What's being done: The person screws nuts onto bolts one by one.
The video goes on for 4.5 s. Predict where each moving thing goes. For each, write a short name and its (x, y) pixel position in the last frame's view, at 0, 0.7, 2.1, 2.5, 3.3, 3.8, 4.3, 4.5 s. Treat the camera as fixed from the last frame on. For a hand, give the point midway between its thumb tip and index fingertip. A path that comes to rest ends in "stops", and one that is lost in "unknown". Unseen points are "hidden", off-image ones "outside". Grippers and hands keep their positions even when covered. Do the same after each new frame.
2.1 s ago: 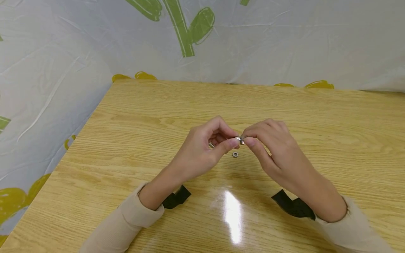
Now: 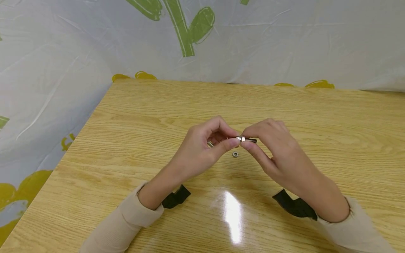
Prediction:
short silver bolt: (247, 140) (246, 139) (246, 140) (238, 134) (223, 159) stops
silver hex nut: (243, 139) (242, 139) (241, 140) (234, 134) (224, 152) (220, 160) stops
left hand: (245, 142) (244, 140) (244, 140) (238, 136) (227, 157) (224, 158) (215, 135) (213, 140)

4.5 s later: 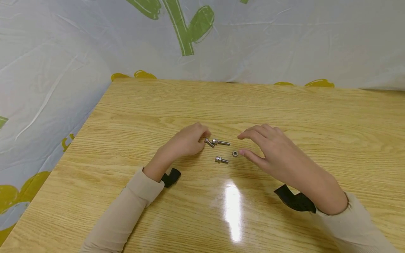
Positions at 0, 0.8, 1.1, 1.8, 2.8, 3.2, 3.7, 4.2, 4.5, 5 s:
silver socket-head bolt: (209, 143) (207, 148) (212, 142) (225, 131) (226, 135) (226, 134) (226, 135) (232, 137) stops
silver hex nut: (235, 153) (235, 153) (235, 153) (235, 154) hidden hidden (249, 136) (248, 135) (248, 137) (248, 139)
left hand: (212, 139) (210, 149) (215, 144) (227, 134) (229, 137) (230, 137) (231, 137) (236, 139) stops
right hand: (246, 146) (245, 147) (243, 150) (241, 156) (248, 163) (250, 162) (254, 140) (253, 138) (253, 139) (255, 143)

